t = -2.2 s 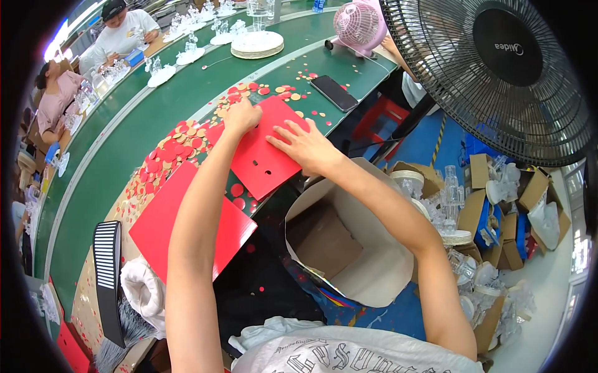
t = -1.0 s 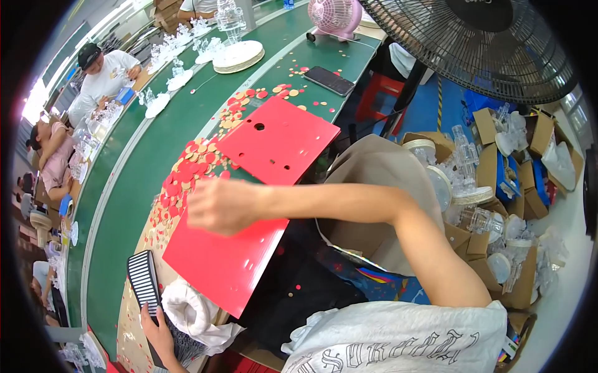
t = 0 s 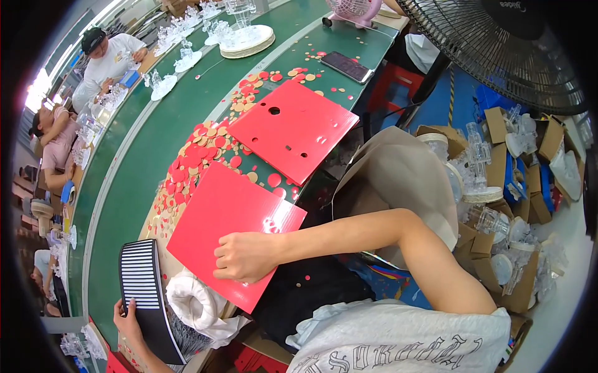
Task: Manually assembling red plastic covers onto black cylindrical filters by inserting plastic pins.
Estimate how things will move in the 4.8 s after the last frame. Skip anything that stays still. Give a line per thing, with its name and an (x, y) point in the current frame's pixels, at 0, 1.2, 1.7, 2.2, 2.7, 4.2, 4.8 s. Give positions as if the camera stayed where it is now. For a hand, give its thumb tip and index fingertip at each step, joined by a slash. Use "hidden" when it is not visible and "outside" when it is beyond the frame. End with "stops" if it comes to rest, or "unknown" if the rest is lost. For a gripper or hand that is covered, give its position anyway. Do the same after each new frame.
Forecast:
black sticker sheet with white stripes: (146, 303) (155, 301) (159, 298) (156, 300) (158, 298) (185, 358) (221, 343)
left hand: (130, 303)/(124, 300) (144, 299)/(138, 296) (146, 299)/(141, 296) (141, 296)/(133, 294) (141, 308)/(142, 308) (148, 330)/(147, 326) (181, 322)/(178, 316)
right hand: (233, 277)/(230, 272) (234, 283)/(221, 275) (237, 282)/(229, 274) (241, 270)/(220, 272) (228, 270)/(210, 268) (163, 319)/(148, 321) (209, 308)/(191, 315)

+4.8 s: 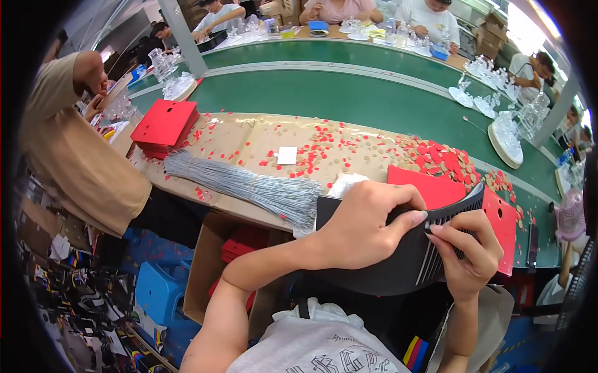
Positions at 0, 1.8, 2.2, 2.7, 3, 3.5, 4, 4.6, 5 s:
black sticker sheet with white stripes: (402, 256) (377, 305) (373, 303) (376, 298) (374, 312) (375, 314) (369, 305) (369, 311) (373, 307)
red die-cut cardboard sheet: (432, 191) (432, 191) (432, 191) (433, 221) (470, 196) (494, 234) stops
left hand: (415, 215)/(414, 209) (382, 282)/(396, 252) (385, 278)/(396, 248) (384, 274)/(395, 249) (378, 296)/(393, 265) (375, 293)/(394, 265) (374, 262)/(358, 269) (382, 271)/(366, 280) (385, 268)/(367, 279)
right hand: (429, 236)/(439, 226) (425, 210)/(431, 199) (431, 189)/(431, 176) (429, 190)/(432, 171) (472, 144)/(472, 122) (501, 212)/(503, 195) (464, 220)/(464, 201) (378, 308)/(385, 297) (380, 303)/(386, 292)

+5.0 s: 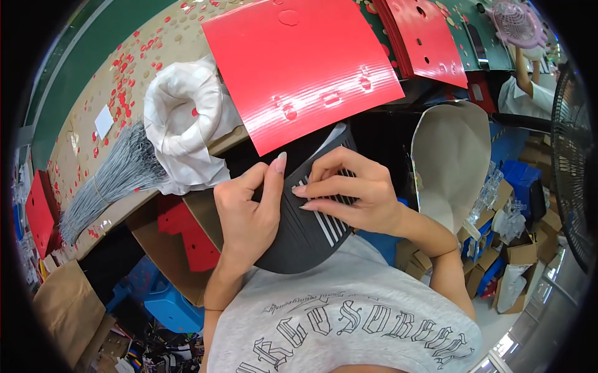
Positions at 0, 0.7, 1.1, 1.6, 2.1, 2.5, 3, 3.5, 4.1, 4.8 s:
black sticker sheet with white stripes: (304, 222) (309, 218) (301, 213) (304, 208) (305, 208) (307, 207) (305, 203) (306, 199) (303, 195) (316, 219)
red die-cut cardboard sheet: (301, 67) (301, 67) (301, 67) (301, 67) (301, 67) (301, 67) (301, 67) (301, 67) (299, 70) (296, 48)
left hand: (283, 163)/(271, 190) (303, 163)/(287, 121) (303, 161)/(288, 121) (297, 158)/(282, 122) (297, 158)/(285, 121) (297, 158)/(284, 122) (297, 156)/(281, 120) (292, 155)/(280, 115) (299, 153)/(278, 114) (309, 178)/(300, 140)
right hand: (310, 209)/(306, 193) (278, 88)/(281, 81) (281, 86)/(282, 80) (280, 80)/(282, 79) (279, 95)/(280, 89) (278, 89)/(281, 83) (280, 74)/(279, 59) (303, 35)/(291, 19) (289, 19)/outside outside

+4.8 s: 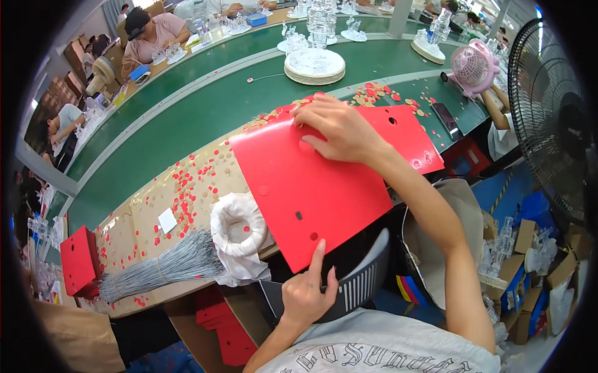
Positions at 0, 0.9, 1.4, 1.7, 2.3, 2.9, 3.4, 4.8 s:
red die-cut cardboard sheet: (308, 182) (400, 138) stops
left hand: (330, 270)/(319, 244) (327, 273)/(329, 248) (308, 261)/(307, 259) (302, 250)/(300, 265) (317, 256)/(315, 273) (323, 266)/(312, 286) (313, 263)/(307, 284) (329, 262)/(314, 231)
right hand: (307, 138)/(302, 122) (393, 110)/(391, 99) (361, 192)/(353, 177) (340, 307)/(330, 286) (343, 297)/(334, 283) (342, 300)/(342, 293) (333, 301)/(331, 294) (302, 214)/(301, 209)

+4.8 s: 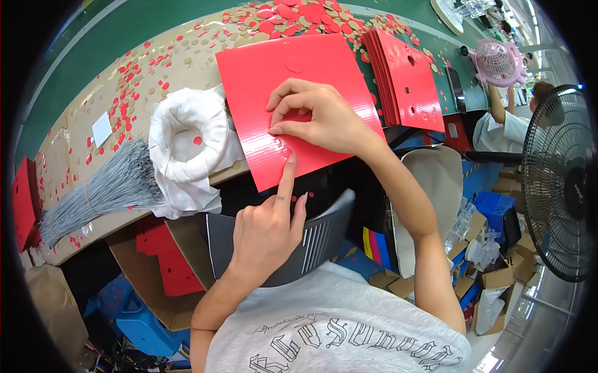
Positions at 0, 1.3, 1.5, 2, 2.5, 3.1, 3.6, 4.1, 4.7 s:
black sticker sheet with white stripes: (301, 252) (295, 238) (293, 239) (292, 237) (280, 244) (303, 247) (293, 249) (299, 253) (286, 243)
red die-cut cardboard sheet: (297, 104) (297, 104) (297, 104) (297, 104) (299, 103) (331, 26) (401, 76) (400, 87) (413, 88)
left hand: (299, 201)/(290, 158) (285, 194)/(282, 153) (285, 191)/(281, 151) (289, 189)/(287, 148) (289, 189)/(286, 152) (298, 200)/(311, 169) (293, 202)/(302, 178) (271, 192)/(274, 188) (255, 177)/(258, 165)
right hand: (279, 131)/(278, 125) (299, 66)/(292, 49) (293, 58)/(288, 40) (297, 64)/(278, 40) (300, 61)/(287, 39) outside (414, 54)/(404, 34) (407, 58)/(399, 36) (301, 245)/(296, 232)

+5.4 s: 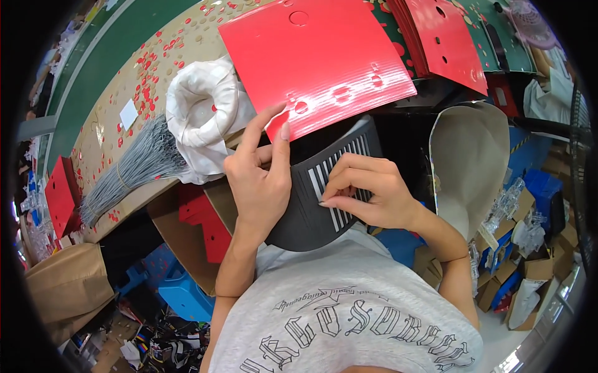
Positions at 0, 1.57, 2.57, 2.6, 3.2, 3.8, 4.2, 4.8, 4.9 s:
black sticker sheet with white stripes: (316, 198) (317, 190) (348, 205) (350, 206) (335, 205) (310, 203) (302, 202) (313, 195) (318, 212)
red die-cut cardboard sheet: (316, 63) (316, 63) outside outside (432, 35) (444, 29) stops
left hand: (284, 130)/(280, 110) (310, 148)/(300, 111) (299, 170)/(297, 132) (298, 171)/(297, 135) (294, 155)/(295, 124) (282, 136)/(282, 111) (279, 141)/(271, 118) (279, 140)/(270, 112) (303, 149)/(289, 110)
right hand: (329, 204)/(330, 195) (319, 25)/outside unknown

